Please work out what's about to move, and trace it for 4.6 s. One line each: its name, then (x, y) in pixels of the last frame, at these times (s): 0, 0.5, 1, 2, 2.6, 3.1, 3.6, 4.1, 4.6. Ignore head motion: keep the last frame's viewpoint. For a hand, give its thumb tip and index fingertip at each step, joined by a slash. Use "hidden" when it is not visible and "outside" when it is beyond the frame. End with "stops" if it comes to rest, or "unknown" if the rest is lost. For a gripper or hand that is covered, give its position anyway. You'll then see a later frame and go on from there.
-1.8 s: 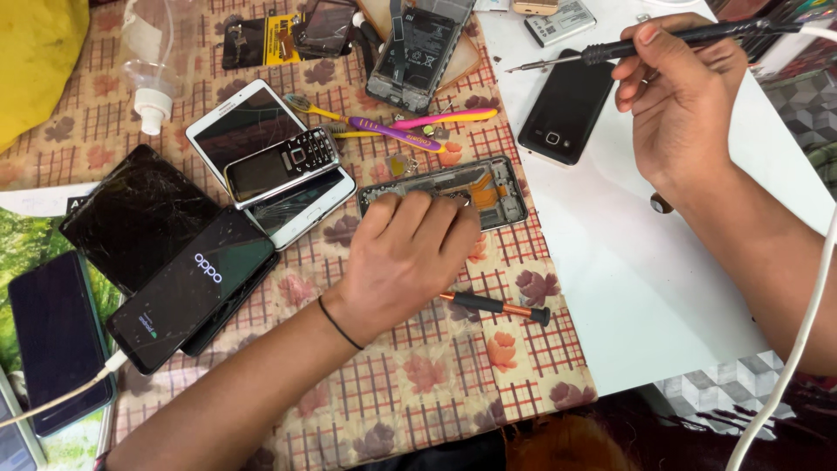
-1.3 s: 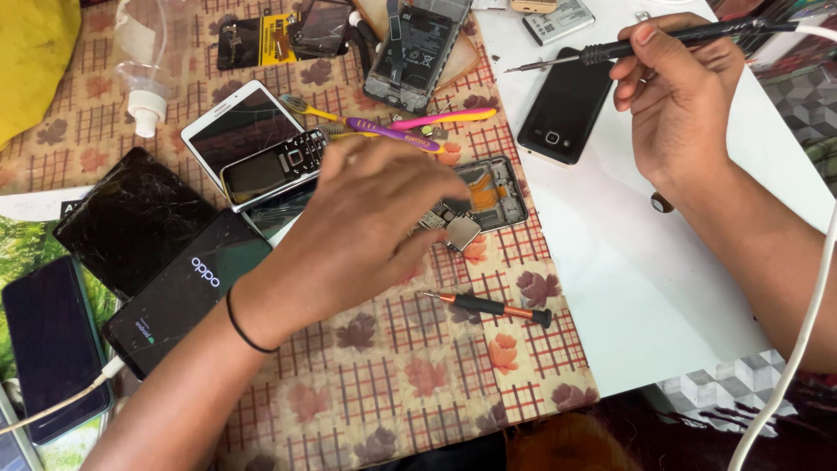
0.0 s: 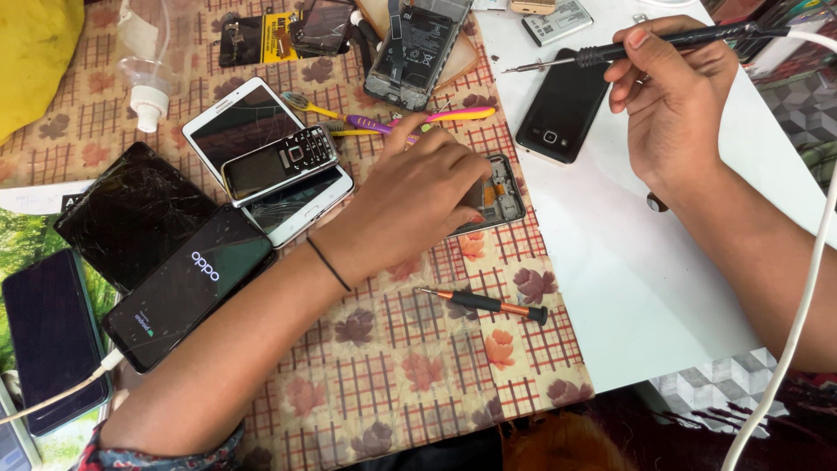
black soldering iron with white cord: (624, 50) (621, 55) (623, 58) (612, 62) (599, 82) (584, 105) (560, 129) (539, 143) (531, 141)
black and orange precision screwdriver: (483, 302) (483, 302) (451, 270) (386, 202) (377, 209) (378, 208) (379, 201) (382, 200) (380, 194)
small phone circuit board with metal shields: (471, 199) (454, 206) stops
left hand: (478, 223)/(480, 179) (477, 292)/(491, 285) (423, 235)/(442, 209) (401, 204)/(389, 186) (392, 210)/(378, 190) (395, 211)/(380, 194) (395, 209)/(375, 186) (393, 208)/(371, 187) (388, 200)/(366, 179)
right hand: (638, 35)/(629, 55) (635, 40)/(623, 58) (638, 41)/(626, 62) (627, 52)/(618, 65) (616, 67)/(604, 83) (595, 93)/(587, 106) (564, 124)/(556, 125) (547, 138)/(535, 137) (540, 137)/(527, 136)

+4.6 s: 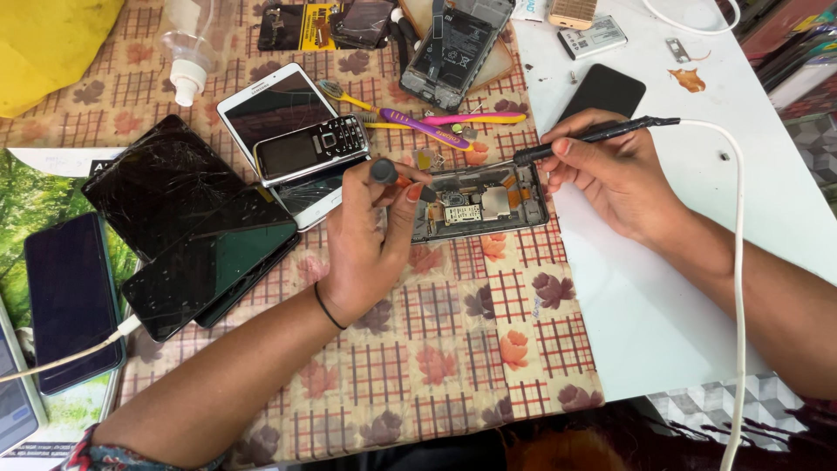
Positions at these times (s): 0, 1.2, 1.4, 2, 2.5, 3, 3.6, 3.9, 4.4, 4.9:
black soldering iron with white cord: (556, 147) (541, 148) (541, 149) (542, 152) (539, 152) (540, 152) (542, 151) (554, 129) (548, 102) (541, 114)
right hand: (565, 143)/(552, 141) (547, 140)/(540, 137) (544, 144)/(539, 140) (544, 145)/(539, 141) (545, 148)/(539, 143) (545, 148)/(539, 144) (546, 145)/(540, 142) (569, 123)/(549, 131) (554, 92)/(542, 104) (548, 97)/(539, 116)

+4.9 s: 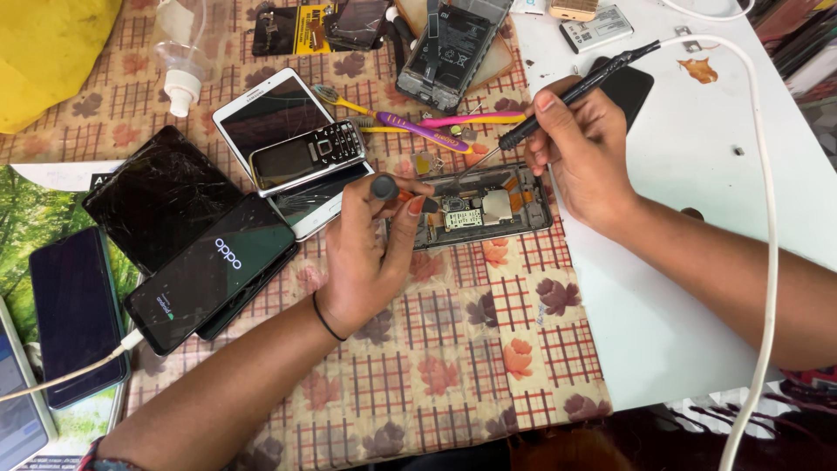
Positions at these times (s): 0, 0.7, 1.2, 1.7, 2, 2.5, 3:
black soldering iron with white cord: (541, 115) (537, 127) (535, 128) (536, 127) (535, 130) (528, 132) (528, 133)
black and orange precision screwdriver: (408, 196) (444, 255) (437, 240) (421, 211) stops
left hand: (415, 205)/(397, 182) (438, 254)/(440, 241) (443, 245)/(432, 227) (430, 218)/(413, 200) stops
right hand: (548, 98)/(539, 117) (538, 108)/(534, 123) (537, 109)/(533, 124) (536, 110)/(532, 126) (534, 112)/(529, 130) (526, 117)/(521, 124) (526, 118)/(520, 123)

